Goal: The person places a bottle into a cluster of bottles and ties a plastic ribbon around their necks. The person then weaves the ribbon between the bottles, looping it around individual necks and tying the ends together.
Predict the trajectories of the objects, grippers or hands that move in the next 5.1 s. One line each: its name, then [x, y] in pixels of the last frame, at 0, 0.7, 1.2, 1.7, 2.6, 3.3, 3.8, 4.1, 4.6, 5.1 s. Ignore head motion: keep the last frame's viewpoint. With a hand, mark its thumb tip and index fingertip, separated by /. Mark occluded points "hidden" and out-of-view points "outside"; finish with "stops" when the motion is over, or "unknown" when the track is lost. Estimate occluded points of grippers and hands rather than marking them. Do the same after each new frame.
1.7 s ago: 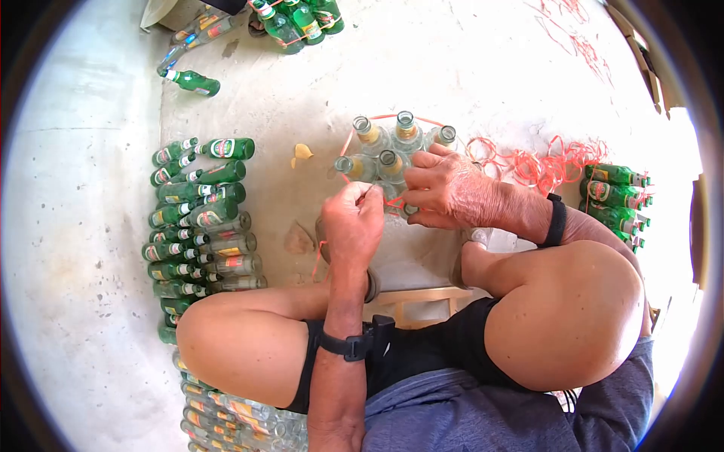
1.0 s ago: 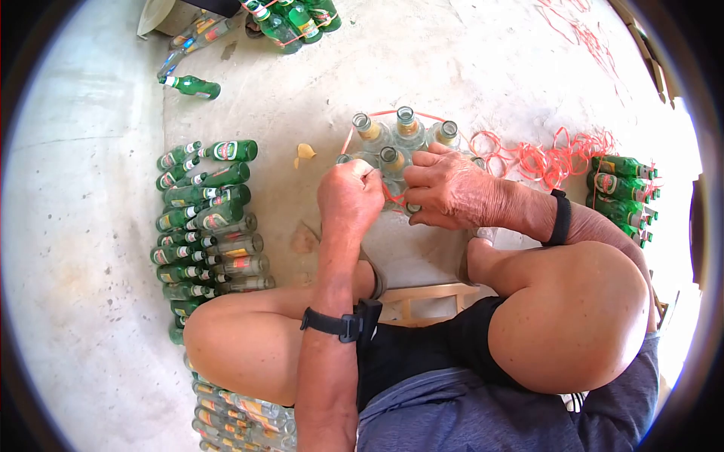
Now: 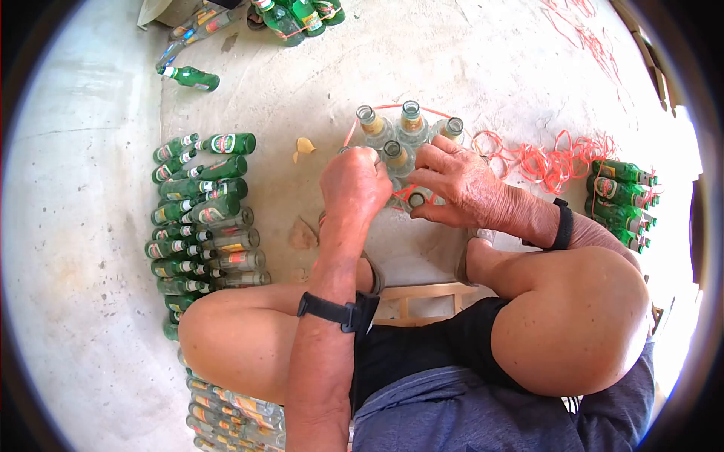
red plastic ribbon: [398, 193] [398, 192] [395, 192] [392, 192] [372, 191] [374, 195] [394, 214] [395, 215] [384, 215] [379, 205]
left hand: [378, 166]/[372, 174] [377, 165]/[375, 168] [380, 167]/[370, 174] [368, 173]/[363, 178] [361, 195]/[362, 194] [365, 199]/[366, 198] [390, 221]/[392, 219] [391, 221]/[394, 220] [387, 218]/[392, 215] [379, 204]/[377, 207]
right hand: [423, 213]/[423, 188] [424, 215]/[422, 197] [427, 213]/[425, 197] [429, 212]/[426, 198] [437, 208]/[436, 192] [434, 207]/[434, 193] [455, 197]/[454, 185] [453, 200]/[454, 189] [412, 212]/[399, 211] [397, 200]/[383, 207]

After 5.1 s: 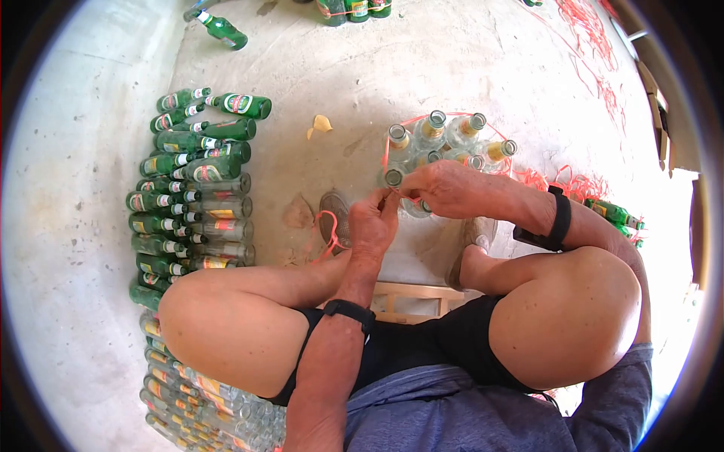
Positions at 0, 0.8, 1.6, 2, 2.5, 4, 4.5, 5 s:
left hand: [400, 192]/[395, 196] [408, 193]/[400, 197] [409, 195]/[405, 197] [407, 195]/[406, 198] [407, 194]/[405, 197] [380, 199]/[379, 210] [373, 205]/[369, 217] [391, 188]/[397, 194]
right hand: [421, 191]/[406, 196] [428, 191]/[425, 191] [439, 185]/[445, 181] [434, 149]/[440, 147] [431, 139]/[438, 136] [432, 141]/[428, 142] [434, 160]/[421, 150] [428, 169]/[425, 152]

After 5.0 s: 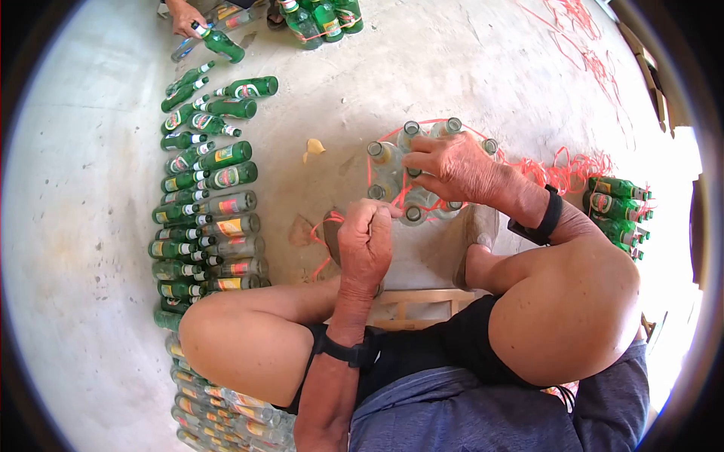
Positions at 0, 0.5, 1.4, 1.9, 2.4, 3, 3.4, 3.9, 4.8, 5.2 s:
bundle of clear glass bottles: [424, 169] [423, 172] [423, 171] [423, 171] [429, 167] [444, 167] [445, 167] [445, 166] [443, 162] [440, 162]
red plastic ribbon: [398, 205] [396, 209] [397, 210] [397, 212] [405, 209] [428, 217] [427, 211] [417, 207] [401, 202] [400, 199]
left hand: [384, 209]/[391, 214] [377, 207]/[376, 222] [378, 207]/[374, 222] [375, 211]/[371, 226] [387, 201]/[380, 218] [419, 219]/[414, 234] [404, 184]/[402, 204] [397, 184]/[394, 194] [379, 190]/[373, 202] [382, 185]/[374, 199]
right hand: [421, 183]/[416, 167] [425, 184]/[412, 168] [436, 206]/[404, 188] [435, 205]/[407, 190] [437, 203]/[417, 195] [449, 204]/[437, 203] [449, 207]/[438, 205] [451, 207]/[437, 204] [457, 206]/[436, 199] [459, 202]/[439, 197]

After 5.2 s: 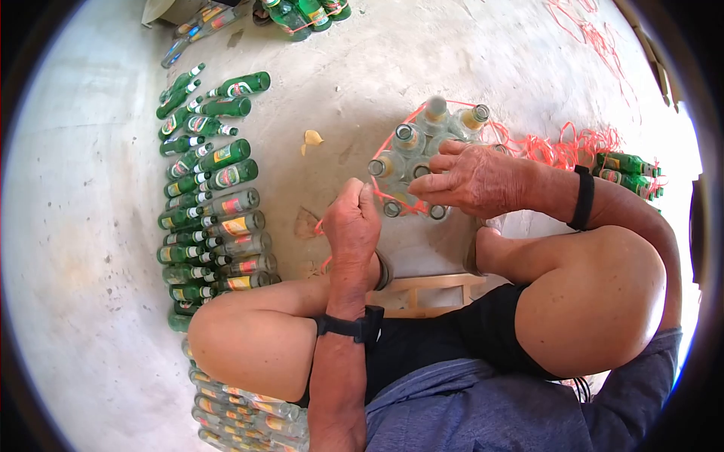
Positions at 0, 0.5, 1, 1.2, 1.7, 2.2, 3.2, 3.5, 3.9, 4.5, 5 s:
bundle of clear glass bottles: [432, 158] [429, 159] [413, 150] stops
red plastic ribbon: [391, 199] [383, 196] [379, 198] [380, 198] [378, 195] [382, 189] [377, 181] [376, 180] [378, 182] stops
left hand: [370, 185]/[363, 200] [371, 192]/[368, 201] [374, 195]/[379, 203] [374, 198]/[380, 204] [377, 195]/[384, 199] [384, 180]/[384, 185] [385, 177]/[385, 175] [384, 172]/[387, 175] [382, 170]/[388, 181] [376, 167]/[385, 179] [375, 174]/[385, 178]
right hand: [456, 201]/[434, 197] [437, 206]/[426, 201] [407, 195]/[402, 191] [409, 195]/[395, 191] [401, 191]/[386, 196] [404, 193]/[385, 191] [395, 190]/[393, 183] [385, 184]/[389, 178] [396, 174]/[394, 172] [421, 159]/[423, 156] [425, 147]/[423, 148]

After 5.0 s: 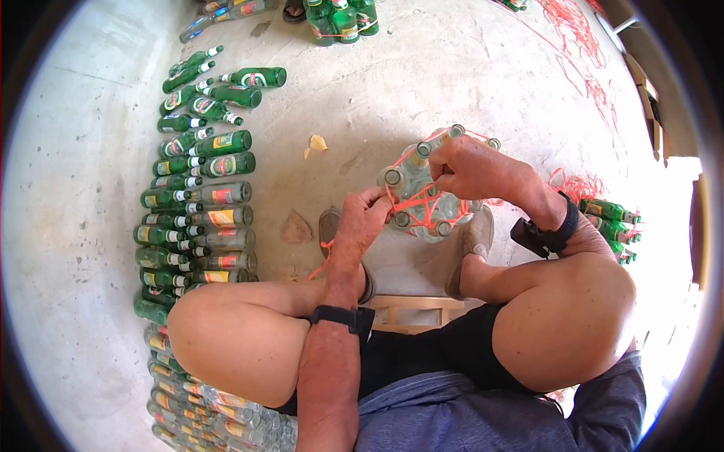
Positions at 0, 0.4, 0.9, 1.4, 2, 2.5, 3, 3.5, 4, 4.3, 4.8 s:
bundle of clear glass bottles: [443, 181] [443, 181] [443, 181] [443, 181] [443, 181] [441, 173] [442, 172] [447, 169] [453, 172] [458, 169] [460, 165]
red plastic ribbon: [399, 206] [399, 204] [409, 200] [410, 203] [405, 200] [389, 201] [384, 198] [383, 193] [384, 191] [384, 193] [398, 217]
left hand: [392, 197]/[400, 203] [388, 200]/[400, 202] [405, 200]/[401, 204] [407, 201]/[402, 209] [396, 201]/[395, 203] [379, 198]/[385, 198] [373, 193]/[377, 191] [369, 193]/[374, 170] [368, 191]/[377, 165] [367, 194]/[377, 167] [380, 218]/[381, 193]
right hand: [447, 180]/[445, 181] [448, 177]/[446, 182] [449, 173]/[444, 183] [450, 179]/[445, 188] [449, 187]/[439, 184] [432, 206]/[425, 186] [433, 205]/[428, 188] [460, 230]/[445, 196] [469, 217]/[467, 208] [470, 217]/[470, 208] [485, 201]/[491, 197]

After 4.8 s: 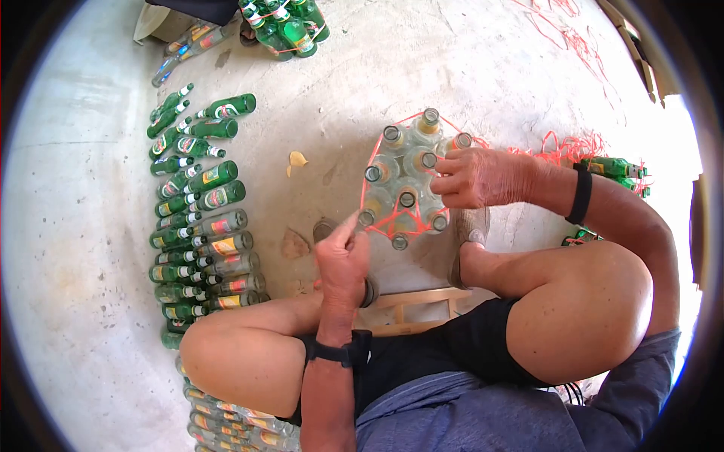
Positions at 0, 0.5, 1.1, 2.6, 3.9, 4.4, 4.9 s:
bundle of clear glass bottles: [413, 176] [417, 177] [417, 172] [430, 166] [433, 163] stops
red plastic ribbon: [376, 229] [393, 237] [396, 234] [417, 217] [411, 212] stops
left hand: [359, 234]/[356, 209] [384, 244]/[383, 228] [385, 243]/[382, 247] [398, 215]/[394, 218] [400, 199]/[397, 201] [401, 198]/[393, 200] [384, 198]/[381, 201]
right hand: [463, 199]/[468, 193] [457, 197]/[452, 189] [461, 219]/[462, 213] [461, 223]/[464, 216] [464, 232]/[456, 212] [441, 229]/[428, 221] [443, 233]/[429, 221]

